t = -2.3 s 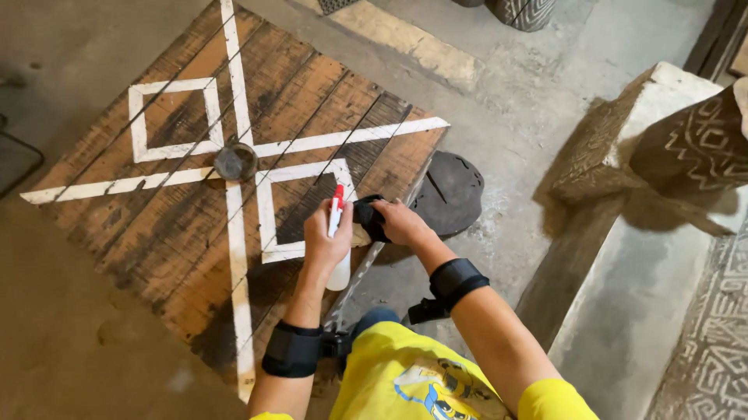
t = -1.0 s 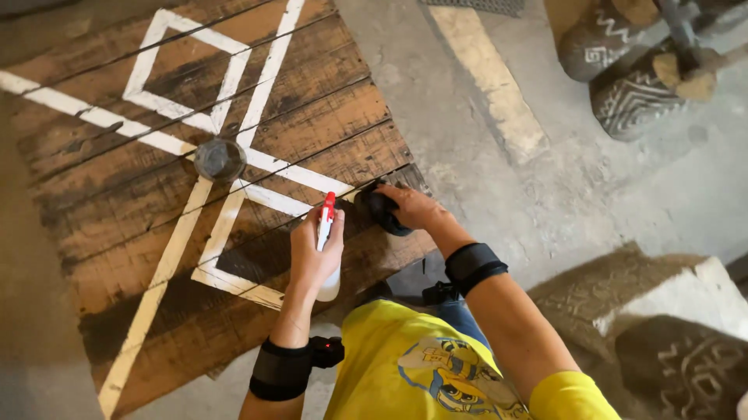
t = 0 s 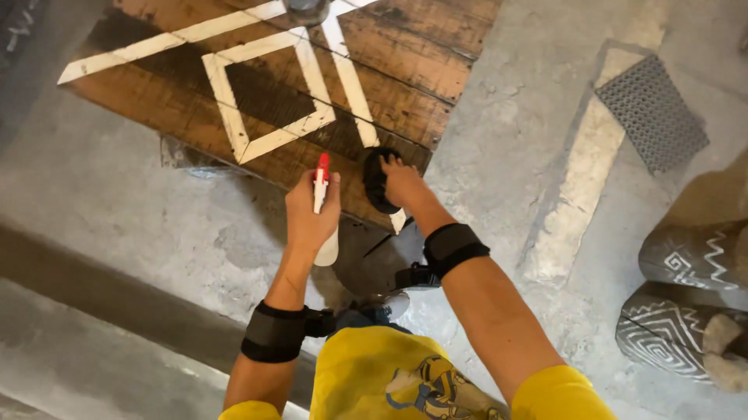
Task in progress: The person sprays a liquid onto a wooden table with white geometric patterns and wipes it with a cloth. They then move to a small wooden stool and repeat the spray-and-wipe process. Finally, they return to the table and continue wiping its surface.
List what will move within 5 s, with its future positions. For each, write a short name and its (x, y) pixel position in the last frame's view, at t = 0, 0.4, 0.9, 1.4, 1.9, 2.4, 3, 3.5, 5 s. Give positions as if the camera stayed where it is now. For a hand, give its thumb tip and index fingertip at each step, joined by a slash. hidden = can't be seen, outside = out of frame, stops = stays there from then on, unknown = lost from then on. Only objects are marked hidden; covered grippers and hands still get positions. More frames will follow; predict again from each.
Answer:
white spray bottle with red nozzle: (324, 208) (320, 223) (365, 246) (385, 252) (379, 240) (376, 227) (409, 209) (422, 200) (381, 121)
dark cleaning cloth: (379, 180) (382, 179) (388, 178) (386, 178) (391, 175) (387, 177) (365, 131) (364, 131) (352, 63)
left hand: (335, 175)/(326, 179) (332, 190)/(325, 195) (362, 212)/(356, 217) (378, 225)/(373, 233) (370, 207)/(364, 215) (369, 199)/(361, 204) (392, 183)/(388, 194) (405, 174)/(395, 180) (380, 88)/(363, 110)
right hand: (386, 187)/(382, 155) (388, 184)/(386, 155) (395, 183)/(382, 154) (396, 180)/(379, 152) (398, 174)/(389, 164) (389, 168)/(389, 162) (381, 132)/(366, 115) (381, 144)/(357, 118) (372, 73)/(350, 49)

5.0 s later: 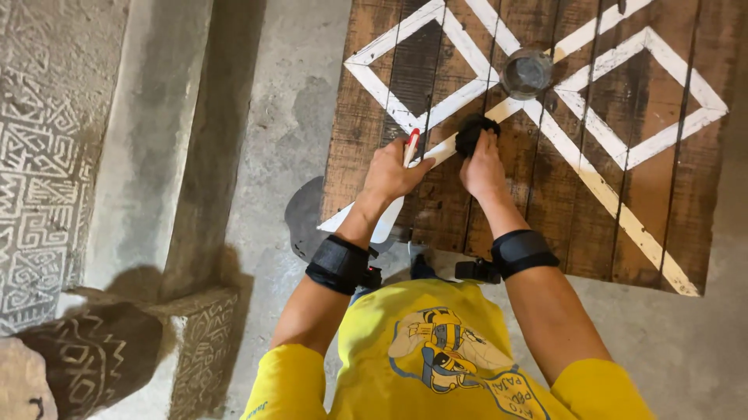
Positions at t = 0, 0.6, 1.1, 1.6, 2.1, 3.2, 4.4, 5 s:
white spray bottle with red nozzle: (402, 173) (408, 162) (415, 154) (402, 154) (371, 151) (360, 109) (316, 98) (317, 76)
dark cleaning cloth: (473, 134) (473, 134) (473, 136) (472, 134) (474, 134) (447, 57) (358, 44) (358, 44)
left hand: (431, 162)/(410, 153) (440, 148)/(409, 144) (447, 139)/(417, 139) (437, 142)/(407, 141) (408, 128)/(388, 132) (377, 78)/(368, 86) (334, 75)/(328, 73) (334, 53)/(329, 50)
right hand: (470, 158)/(486, 128) (469, 160)/(484, 129) (471, 161)/(486, 130) (468, 160)/(485, 130) (466, 155)/(486, 128) (430, 71)/(450, 41) (356, 72)/(350, 38) (360, 43)/(370, 15)

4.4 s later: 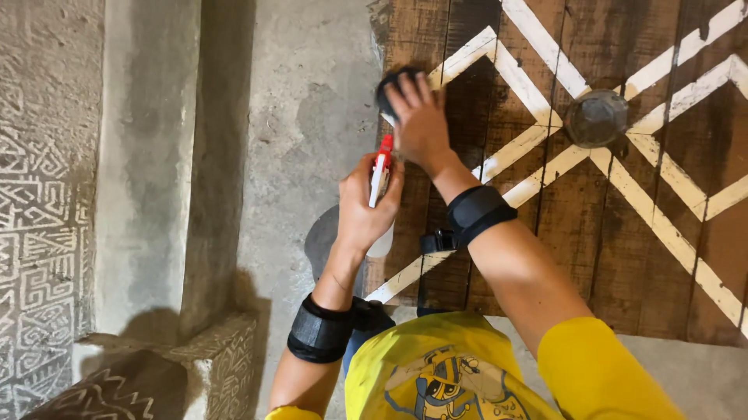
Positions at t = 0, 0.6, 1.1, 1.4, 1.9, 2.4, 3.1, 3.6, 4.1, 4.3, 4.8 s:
white spray bottle with red nozzle: (378, 194) (381, 173) (398, 166) (420, 166) (435, 182) (398, 201) (384, 205) (361, 176) (395, 178) (387, 182) (361, 193)
dark cleaning cloth: (400, 93) (405, 101) (408, 87) (460, 81) (536, 103) (494, 92) (419, 112) (393, 121) (500, 127) (517, 133) (456, 136)
left hand: (399, 168)/(389, 161) (402, 146)/(394, 140) (417, 143)/(408, 129) (443, 140)/(435, 134) (460, 160)/(451, 157) (418, 177)/(410, 173) (403, 182)/(395, 174) (378, 150)/(368, 143) (416, 156)/(407, 147) (409, 158)/(400, 149) (380, 171)/(374, 162)
right hand: (398, 124)/(390, 86) (409, 102)/(418, 66) (399, 120)/(389, 78) (454, 106)/(452, 70) (513, 120)/(546, 92) (476, 115)/(487, 82) (394, 151)/(405, 104) (383, 153)/(374, 116) (471, 140)/(503, 112) (493, 151)/(527, 127) (423, 154)/(442, 113)

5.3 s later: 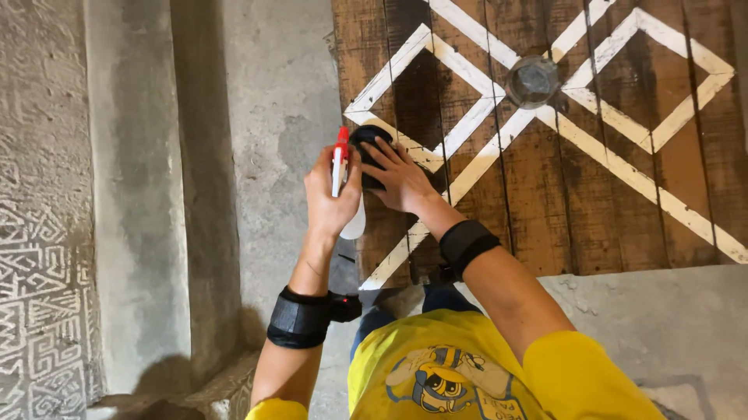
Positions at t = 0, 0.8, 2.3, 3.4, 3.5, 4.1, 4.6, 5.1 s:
white spray bottle with red nozzle: (342, 182) (364, 194) (367, 251) (326, 278) (325, 282) (370, 311) (388, 333) (351, 351)
dark cleaning cloth: (370, 152) (485, 146) (440, 165) (380, 203) (365, 213) (447, 209) (487, 240) (421, 246)
left hand: (355, 159)/(348, 150) (379, 173)/(374, 165) (384, 230)/(379, 221) (340, 256)/(335, 247) (339, 259)/(334, 248) (388, 288)/(382, 280) (403, 308)/(396, 299) (362, 327)/(355, 319)
right hand: (372, 192)/(358, 164) (460, 163)/(479, 139) (425, 193)/(432, 163) (358, 234)/(355, 205) (351, 250)/(345, 223) (436, 238)/(444, 210) (461, 264)/(471, 238) (398, 274)/(398, 246)

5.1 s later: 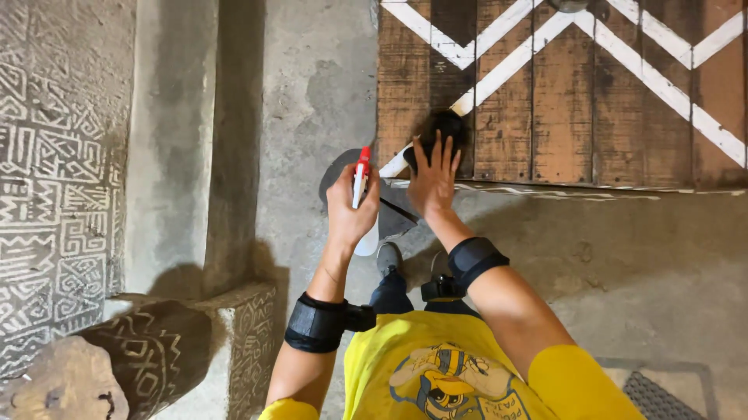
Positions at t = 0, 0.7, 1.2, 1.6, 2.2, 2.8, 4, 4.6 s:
white spray bottle with red nozzle: (360, 198) (378, 168) (460, 185) (499, 214) (593, 301) (683, 239) outside outside
dark cleaning cloth: (438, 139) (403, 144) (468, 128) (477, 156) (527, 209) (615, 170) (626, 165) (621, 76)
left hand: (374, 173)/(368, 169) (390, 135)/(383, 132) (461, 154)/(454, 155) (495, 186)/(485, 184) (591, 273)/(576, 273) (680, 210)/(661, 211) outside outside/(733, 123)
right hand: (411, 168)/(416, 137) (402, 144)/(394, 126) (473, 121)/(463, 110) (478, 158)/(467, 141) (539, 210)/(525, 196) (623, 170)/(609, 151) (657, 164)/(618, 153) (647, 77)/(623, 55)

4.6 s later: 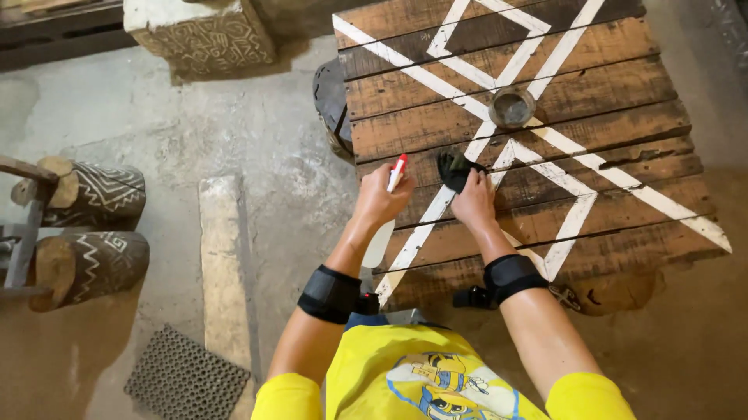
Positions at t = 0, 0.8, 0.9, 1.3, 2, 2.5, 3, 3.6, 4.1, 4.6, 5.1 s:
white spray bottle with red nozzle: (387, 205) (400, 187) (397, 187) (407, 185) (403, 184) (379, 191) (361, 163) (337, 149) (328, 156) (342, 139) (378, 120)
dark cleaning cloth: (456, 170) (457, 175) (457, 176) (458, 175) (456, 179) (452, 148) (455, 111) (408, 113) (366, 119) (365, 131) (410, 114)
left hand: (412, 179)/(398, 181) (432, 172)/(408, 176) (429, 171)/(406, 167) (437, 173)/(409, 171) (430, 174)/(405, 176) (408, 170)/(382, 175) (390, 141)/(366, 139) (354, 129)/(341, 129) (343, 134)/(330, 134) (358, 119)/(344, 116) (398, 99)/(383, 97)
right hand: (461, 193)/(473, 166) (463, 203)/(473, 169) (465, 204)/(473, 169) (469, 200)/(473, 169) (469, 195)/(469, 196) (455, 152)/(468, 145) (450, 125)/(474, 93) (394, 133)/(411, 100) (363, 145)/(357, 113) (372, 160)/(357, 131) (408, 144)/(407, 112)

